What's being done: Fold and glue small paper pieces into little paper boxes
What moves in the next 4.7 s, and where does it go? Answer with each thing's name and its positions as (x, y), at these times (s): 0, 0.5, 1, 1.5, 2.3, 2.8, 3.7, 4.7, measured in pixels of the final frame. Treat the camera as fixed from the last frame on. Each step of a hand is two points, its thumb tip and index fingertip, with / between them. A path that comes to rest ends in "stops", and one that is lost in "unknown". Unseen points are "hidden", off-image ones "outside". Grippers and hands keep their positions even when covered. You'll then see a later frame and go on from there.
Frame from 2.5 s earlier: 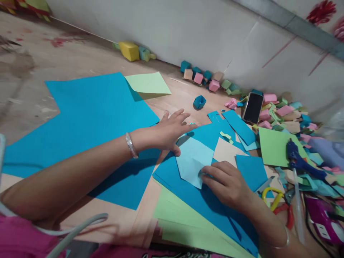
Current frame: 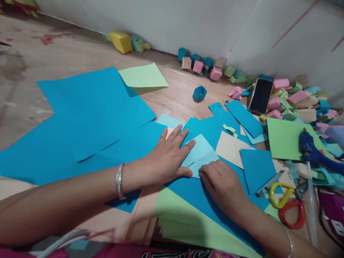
light blue folding paper: (199, 156) (200, 156) (200, 156) (200, 156) (202, 159) (202, 157) (203, 161) (203, 156)
right hand: (202, 172)/(203, 178) (203, 172)/(203, 178) (204, 172)/(203, 178) (204, 173)/(204, 178) (218, 189)/(210, 188) (201, 191)/(193, 185) (225, 158)/(217, 144) (210, 171)/(204, 171)

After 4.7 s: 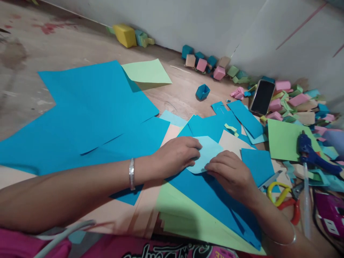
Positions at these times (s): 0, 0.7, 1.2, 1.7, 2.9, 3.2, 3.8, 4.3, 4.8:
left hand: (194, 160)/(196, 161) (196, 161)/(193, 163) (197, 162)/(193, 162) (196, 164)/(200, 161) (195, 164)/(197, 161) (192, 164)/(197, 160) (185, 163)/(198, 161) (178, 152)/(191, 163) (192, 161)/(196, 155)
right hand: (211, 168)/(205, 168) (205, 158)/(204, 151) (204, 157)/(204, 151) (203, 160)/(206, 153) (206, 175)/(200, 171) (204, 176)/(197, 171) (228, 171)/(217, 176) (220, 163)/(210, 157) (218, 167)/(211, 162)

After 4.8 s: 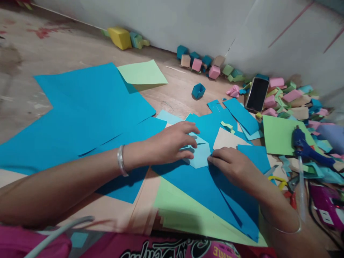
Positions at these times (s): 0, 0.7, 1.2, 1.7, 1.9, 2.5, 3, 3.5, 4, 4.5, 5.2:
left hand: (190, 158)/(193, 153) (191, 153)/(190, 152) (185, 163)/(187, 158) (181, 163)/(186, 159) (182, 160)/(188, 162) (182, 193)/(193, 164) (183, 193)/(191, 166) (180, 194)/(193, 168) (181, 194)/(193, 171) (181, 194)/(192, 173) (186, 200)/(198, 169)
right hand: (215, 164)/(209, 159) (211, 163)/(205, 163) (206, 163)/(205, 164) (205, 166)/(199, 162) (208, 166)/(202, 171) (210, 169)/(202, 165) (210, 169)/(202, 165) (209, 170)/(202, 165) (206, 166)/(210, 167) (201, 158)/(210, 161) (200, 155)/(209, 162)

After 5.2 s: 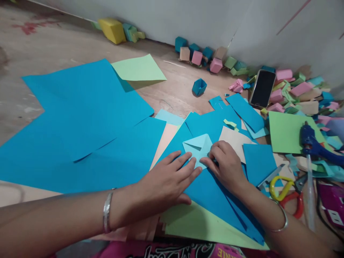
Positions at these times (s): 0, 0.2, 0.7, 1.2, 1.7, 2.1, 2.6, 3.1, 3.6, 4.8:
light blue folding paper: (198, 150) (198, 150) (198, 150) (198, 150) (199, 151) (201, 151) (200, 151) (200, 151) (199, 152) (194, 155)
left hand: (189, 203)/(201, 171) (189, 202)/(199, 171) (190, 201)/(201, 171) (191, 202)/(202, 170) (191, 202)/(200, 172) (191, 201)/(199, 173) (191, 202)/(200, 172) (191, 203)/(198, 175) (190, 203)/(193, 179) (190, 173)/(184, 171)
right hand: (202, 156)/(211, 163) (202, 156)/(211, 162) (203, 155)/(211, 161) (205, 155)/(211, 160) (223, 175)/(209, 164) (234, 178)/(219, 160) (222, 182)/(209, 167) (213, 186)/(202, 173) (224, 179)/(211, 166) (204, 174)/(197, 160)

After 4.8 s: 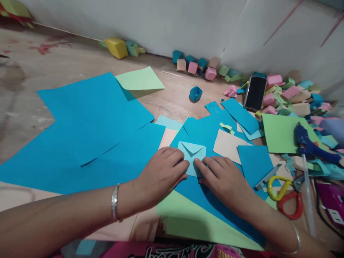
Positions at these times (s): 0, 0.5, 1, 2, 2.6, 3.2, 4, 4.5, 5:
light blue folding paper: (192, 158) (192, 155) (191, 161) (191, 160) (191, 160) (193, 167) (197, 164) stops
left hand: (189, 175)/(183, 173) (186, 169)/(184, 171) (188, 166)/(184, 169) (183, 160)/(179, 164) (184, 161)/(183, 151) (182, 161)/(189, 158) (193, 165)/(190, 166) stops
right hand: (202, 176)/(196, 162) (201, 176)/(198, 168) (202, 171)/(199, 172) (198, 162)/(201, 164) (197, 162)/(200, 159) (201, 165)/(202, 167) (201, 167)/(202, 160) (200, 168)/(201, 158) (202, 164)/(201, 164)

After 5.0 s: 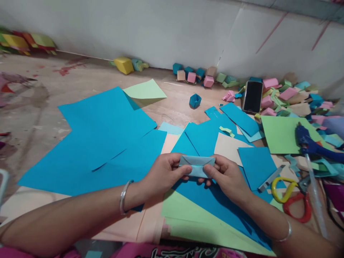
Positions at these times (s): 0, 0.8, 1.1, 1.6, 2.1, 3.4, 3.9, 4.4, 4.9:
light blue folding paper: (197, 166) (198, 171) (198, 169) (197, 166) (197, 163) (205, 169) (207, 178) (207, 184) (204, 190)
left hand: (194, 168)/(193, 168) (194, 166)/(194, 165) (190, 161)/(190, 165) (188, 166)/(192, 161) (195, 167)/(193, 148) (196, 170)/(206, 166) (200, 180)/(209, 176) (202, 185)/(203, 187) (203, 186)/(208, 191)
right hand: (203, 166)/(202, 166) (205, 172)/(198, 167) (211, 174)/(204, 175) (214, 174)/(202, 177) (208, 170)/(203, 167) (210, 173)/(206, 170) (213, 184)/(209, 181) (213, 188)/(209, 189) (214, 186)/(206, 191)

